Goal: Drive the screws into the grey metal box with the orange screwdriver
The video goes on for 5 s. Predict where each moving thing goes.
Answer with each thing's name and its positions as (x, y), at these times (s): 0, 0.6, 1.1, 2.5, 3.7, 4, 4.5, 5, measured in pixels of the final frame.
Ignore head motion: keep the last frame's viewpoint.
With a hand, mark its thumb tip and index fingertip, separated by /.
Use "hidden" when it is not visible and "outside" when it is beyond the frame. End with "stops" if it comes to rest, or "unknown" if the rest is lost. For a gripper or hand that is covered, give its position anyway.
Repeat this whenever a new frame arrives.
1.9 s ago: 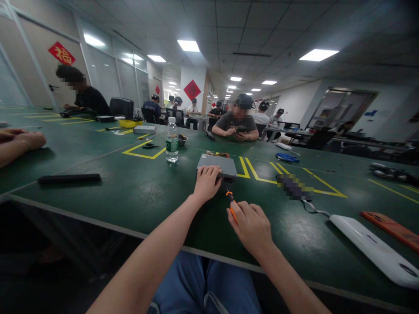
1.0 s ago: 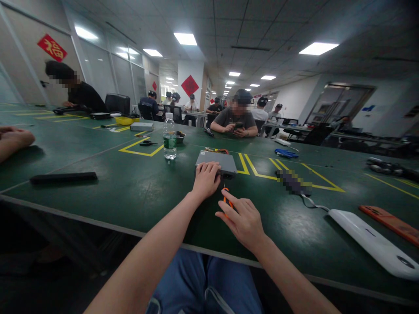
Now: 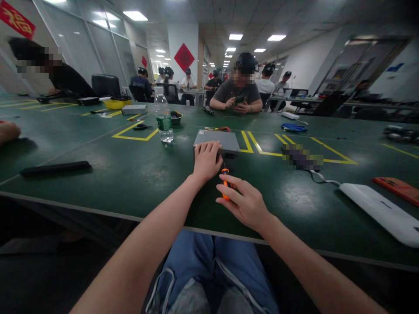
right hand: (221, 198)/(218, 189) (224, 198)/(218, 187) (221, 198)/(219, 190) (237, 188)/(236, 186) (230, 178)/(226, 178) (228, 176)/(228, 177) stops

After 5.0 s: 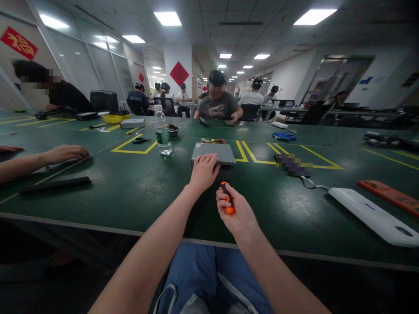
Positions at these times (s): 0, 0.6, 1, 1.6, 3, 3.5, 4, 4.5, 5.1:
orange and black screwdriver: (226, 194) (224, 195) (225, 196) (223, 197) (226, 194) (234, 196) (245, 195) stops
right hand: (225, 186)/(224, 186) (225, 190)/(220, 188) (224, 191)/(224, 189) (221, 200)/(215, 190) (221, 207)/(222, 199) (232, 200)/(232, 198) (243, 200)/(240, 197) (244, 199)/(242, 197) (244, 197)/(243, 194)

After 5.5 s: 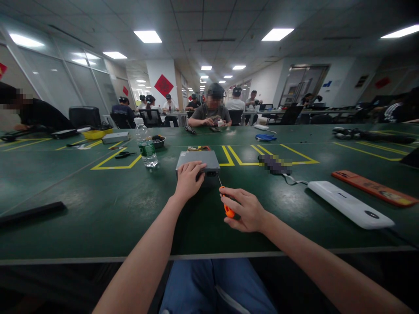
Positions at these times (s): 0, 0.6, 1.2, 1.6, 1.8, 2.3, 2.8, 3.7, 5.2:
orange and black screwdriver: (225, 199) (224, 198) (228, 197) (226, 198) (231, 192) (234, 191) (233, 195) (229, 195) (223, 192)
right hand: (225, 220)/(221, 202) (222, 216)/(219, 210) (227, 214)/(227, 203) (224, 214)/(225, 206) (231, 207)/(227, 205) (232, 202)/(232, 196) (229, 201)/(233, 200) (230, 210)/(225, 198) (223, 201)/(222, 195)

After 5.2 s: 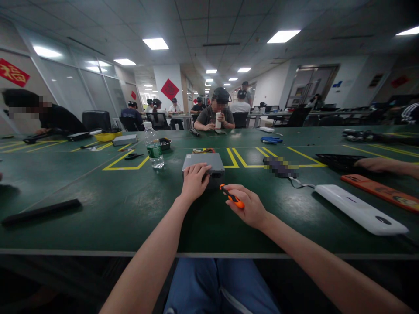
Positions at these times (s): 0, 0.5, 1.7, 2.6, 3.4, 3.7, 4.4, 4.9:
orange and black screwdriver: (228, 194) (230, 189) (220, 196) (215, 200) (214, 197) (217, 199) (215, 196) (216, 196)
right hand: (228, 202)/(228, 196) (231, 196)/(231, 188) (220, 210)/(217, 205) (216, 215)/(213, 208) (217, 218)/(208, 208) (217, 217)/(217, 209) (220, 215)/(209, 208) (219, 214)/(211, 205)

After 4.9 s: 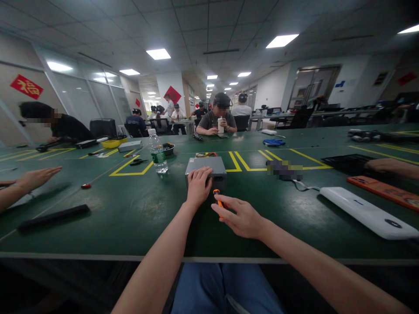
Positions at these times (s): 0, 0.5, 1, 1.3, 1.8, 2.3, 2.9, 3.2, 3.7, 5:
right hand: (222, 218)/(214, 209) (222, 217)/(214, 210) (221, 218)/(212, 210) (224, 213)/(215, 210) (221, 209)/(219, 202) (221, 212)/(220, 209) (217, 218)/(218, 206) (219, 218)/(222, 209) (218, 218)/(215, 208) (219, 213)/(223, 201)

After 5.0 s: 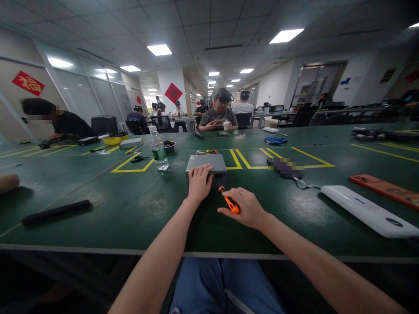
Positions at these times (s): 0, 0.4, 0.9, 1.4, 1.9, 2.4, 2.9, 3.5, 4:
orange and black screwdriver: (227, 197) (229, 197) (241, 196) (237, 197) (235, 203) (238, 199) (238, 201) (232, 199) (237, 200)
right hand: (219, 209)/(223, 198) (225, 204)/(226, 197) (239, 199)/(237, 196) (235, 200)/(234, 197) (233, 214)/(230, 204) (234, 202)/(236, 201) (232, 202)/(237, 202) (232, 211)/(231, 211) (231, 203)/(238, 201)

